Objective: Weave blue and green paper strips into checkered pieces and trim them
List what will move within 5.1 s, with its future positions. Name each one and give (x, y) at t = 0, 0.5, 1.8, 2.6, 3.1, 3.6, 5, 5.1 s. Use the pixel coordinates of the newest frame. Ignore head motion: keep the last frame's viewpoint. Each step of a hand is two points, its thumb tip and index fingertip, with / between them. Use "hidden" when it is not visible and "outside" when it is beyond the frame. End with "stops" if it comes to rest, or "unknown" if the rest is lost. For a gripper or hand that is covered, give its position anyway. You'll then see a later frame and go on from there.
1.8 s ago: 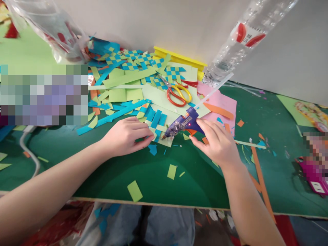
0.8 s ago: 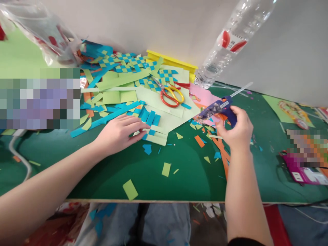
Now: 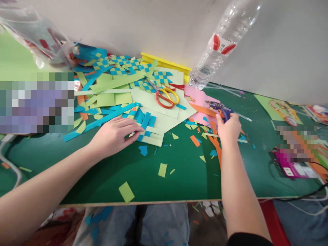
red and yellow scissors: (162, 94) (162, 94) hidden (181, 120) (175, 128) (175, 130) (179, 129) (179, 129)
left hand: (139, 133)/(142, 133) (139, 133)/(142, 133) (138, 132)/(141, 132) (139, 133)/(140, 132) (142, 137)/(144, 137) (142, 137)/(143, 138) (143, 141)/(148, 140) (143, 141)/(148, 140)

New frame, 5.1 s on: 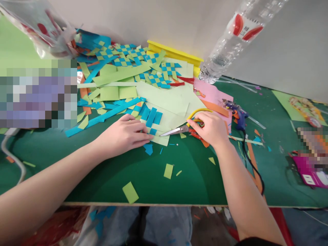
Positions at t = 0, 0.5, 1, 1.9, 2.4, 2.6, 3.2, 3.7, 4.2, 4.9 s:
red and yellow scissors: (188, 128) (187, 127) (188, 128) (185, 131) (194, 118) stops
left hand: (148, 140)/(153, 139) (148, 139)/(152, 140) (148, 140)/(152, 141) (148, 137)/(149, 138) (142, 127)/(144, 127) (142, 126)/(145, 124) (148, 132)/(153, 129) (154, 126)/(156, 126) (158, 129)/(156, 126) (154, 122)/(162, 110)
right hand: (188, 121)/(196, 125) (188, 121)/(196, 125) (189, 120)/(197, 124) (185, 123)/(193, 127) (199, 114)/(200, 118) (197, 118)/(199, 115) (202, 117)/(200, 118) (180, 137)/(175, 138) (177, 138)/(168, 136) (243, 111)/(245, 105)

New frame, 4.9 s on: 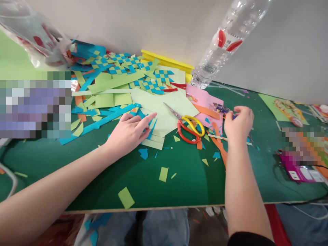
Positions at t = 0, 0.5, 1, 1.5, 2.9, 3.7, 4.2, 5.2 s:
purple hot glue gun: (225, 112) (227, 113) (233, 99) (248, 99) (173, 115) (173, 116) (173, 116) (225, 100)
left hand: (148, 127)/(156, 115) (150, 129)/(153, 124) (146, 124)/(149, 124) (146, 126)/(148, 123) (143, 122)/(145, 122) (143, 123)/(146, 123) (142, 123)/(145, 123) (143, 122)/(147, 116)
right hand: (231, 114)/(233, 109) (234, 121)/(236, 120) (232, 110)/(240, 106) (232, 114)/(253, 108) (182, 126)/(183, 114) (184, 126)/(183, 115) (185, 126)/(184, 115) (222, 114)/(232, 105)

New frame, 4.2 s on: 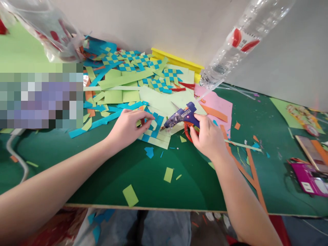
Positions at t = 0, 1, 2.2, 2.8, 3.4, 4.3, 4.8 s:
purple hot glue gun: (182, 115) (236, 102) (232, 108) stops
red and yellow scissors: (189, 128) (189, 128) (189, 128) (192, 120) (195, 123) (191, 130) (192, 129)
left hand: (150, 121)/(153, 121) (151, 121)/(155, 114) (149, 120)/(152, 120) (147, 121)/(148, 122) (154, 132)/(155, 126) (155, 135)/(156, 126) (155, 136)/(156, 127)
right hand: (193, 127)/(193, 116) (232, 116)/(244, 108) (230, 109)/(243, 109) (191, 128)/(195, 123) (199, 126)/(201, 121) (192, 130)/(197, 129) (195, 128)/(199, 127)

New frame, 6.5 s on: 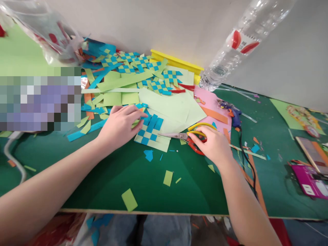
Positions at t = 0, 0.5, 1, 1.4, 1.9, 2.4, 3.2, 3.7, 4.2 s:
red and yellow scissors: (188, 136) (188, 136) (189, 135) (193, 137) (195, 138) (200, 124) (197, 125) stops
blue and green woven paper piece: (153, 132) (153, 132) (153, 132) (153, 132) (153, 132) (154, 132) (160, 135) (159, 135) (156, 132)
left hand: (144, 120)/(147, 119) (144, 124)/(141, 124) (143, 125)/(138, 125) (144, 124)/(137, 125) (143, 124)/(136, 126) (152, 135)/(144, 123) (151, 135)/(151, 126) (147, 141)/(150, 137) (143, 126)/(147, 124)
right hand: (190, 134)/(195, 134) (191, 135)/(195, 134) (192, 133)/(196, 132) (194, 135)/(199, 134) (196, 134)/(201, 134) (203, 127)/(205, 124) stops

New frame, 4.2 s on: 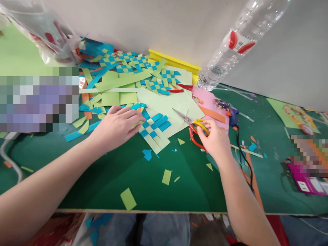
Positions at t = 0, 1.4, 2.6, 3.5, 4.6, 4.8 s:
purple hot glue gun: (229, 109) (229, 109) (229, 109) (238, 100) (182, 122) (181, 123)
blue and green woven paper piece: (155, 131) (153, 143) stops
left hand: (142, 126)/(145, 124) (145, 135)/(150, 130) (144, 131)/(152, 134) (142, 131)/(150, 135) (142, 131)/(147, 135) (142, 131)/(146, 135)
right hand: (199, 127)/(202, 124) (192, 134)/(191, 130) (215, 120)/(216, 112) (240, 112)/(244, 107) (191, 135)/(192, 120) (191, 135)/(191, 121)

